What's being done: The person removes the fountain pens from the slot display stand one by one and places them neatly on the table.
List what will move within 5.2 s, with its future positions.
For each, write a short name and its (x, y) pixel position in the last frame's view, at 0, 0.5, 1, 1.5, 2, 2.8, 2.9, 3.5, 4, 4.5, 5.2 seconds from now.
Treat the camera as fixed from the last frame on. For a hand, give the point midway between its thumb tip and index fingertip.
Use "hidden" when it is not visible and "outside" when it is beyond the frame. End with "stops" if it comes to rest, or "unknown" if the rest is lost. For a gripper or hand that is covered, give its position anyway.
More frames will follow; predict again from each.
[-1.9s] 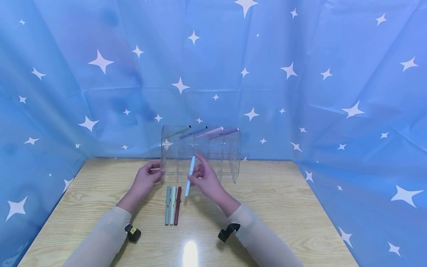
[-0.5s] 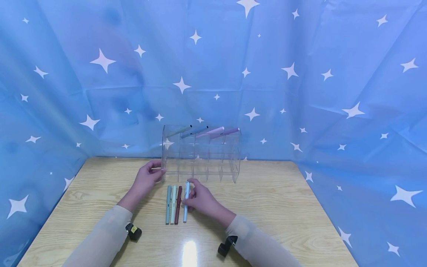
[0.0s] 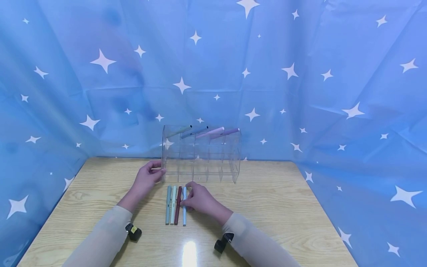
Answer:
purple fountain pen: (225, 133) (225, 133) (225, 133) (225, 133) (225, 133) (226, 133) (225, 133) (224, 133) (225, 132) (229, 130) (242, 134)
right hand: (188, 195) (188, 195) (190, 192) (209, 173) (234, 146) (233, 131) (231, 131) (227, 132) (228, 131) (234, 129) (246, 133)

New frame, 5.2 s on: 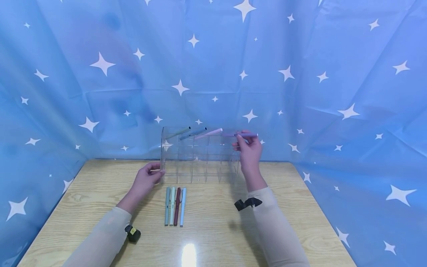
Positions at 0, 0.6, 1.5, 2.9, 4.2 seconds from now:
purple fountain pen: (240, 135) (235, 141) (219, 157) (209, 167) (194, 196)
right hand: (244, 134) (240, 139) (223, 153) (217, 158) (199, 185)

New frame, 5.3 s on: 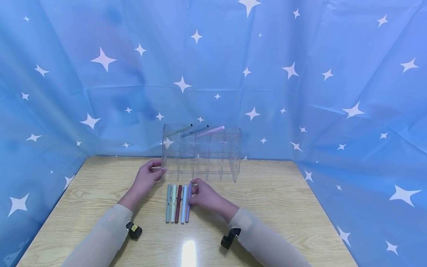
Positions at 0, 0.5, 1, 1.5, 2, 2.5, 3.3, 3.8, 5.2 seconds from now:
pale pink fountain pen: (211, 131) (211, 131) (211, 131) (211, 131) (211, 131) (210, 131) (209, 131) (211, 129) (231, 136)
right hand: (194, 192) (194, 193) (197, 189) (214, 161) (224, 134) (216, 130) (211, 130) (213, 129) (234, 135)

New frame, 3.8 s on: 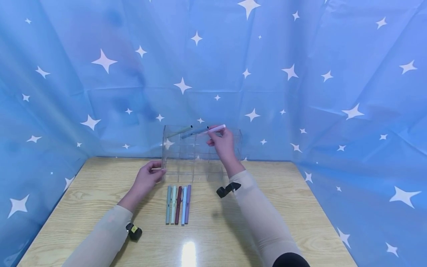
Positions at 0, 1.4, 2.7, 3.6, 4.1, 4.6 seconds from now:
pale pink fountain pen: (211, 131) (231, 137) (219, 150) (216, 155) (210, 167) (202, 183)
right hand: (213, 130) (234, 136) (230, 140) (223, 144) (216, 156) (207, 172)

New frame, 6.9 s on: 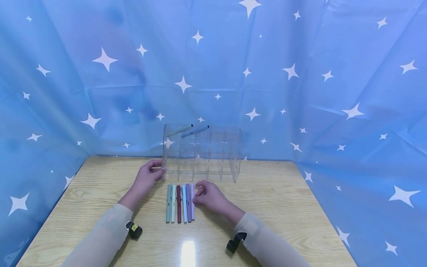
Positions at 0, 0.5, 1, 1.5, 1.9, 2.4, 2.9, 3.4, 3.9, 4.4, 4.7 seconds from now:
medium blue fountain pen: (195, 131) (195, 131) (195, 131) (195, 131) (195, 131) (194, 131) (194, 131) (198, 129) (203, 128) (215, 128) (217, 133)
right hand: (199, 193) (202, 185) (211, 150) (209, 129) (201, 131) (197, 130) (197, 129) (200, 128) (206, 126) (219, 125) (221, 130)

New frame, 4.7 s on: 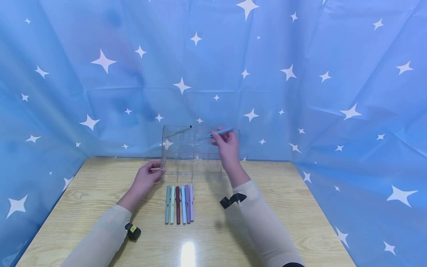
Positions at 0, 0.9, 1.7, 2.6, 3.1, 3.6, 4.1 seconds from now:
medium blue fountain pen: (216, 134) (214, 148) (211, 160) (208, 173) (202, 187) (199, 193) (197, 200)
right hand: (220, 131) (217, 143) (219, 151) (213, 163) (206, 176) (202, 183) (201, 189)

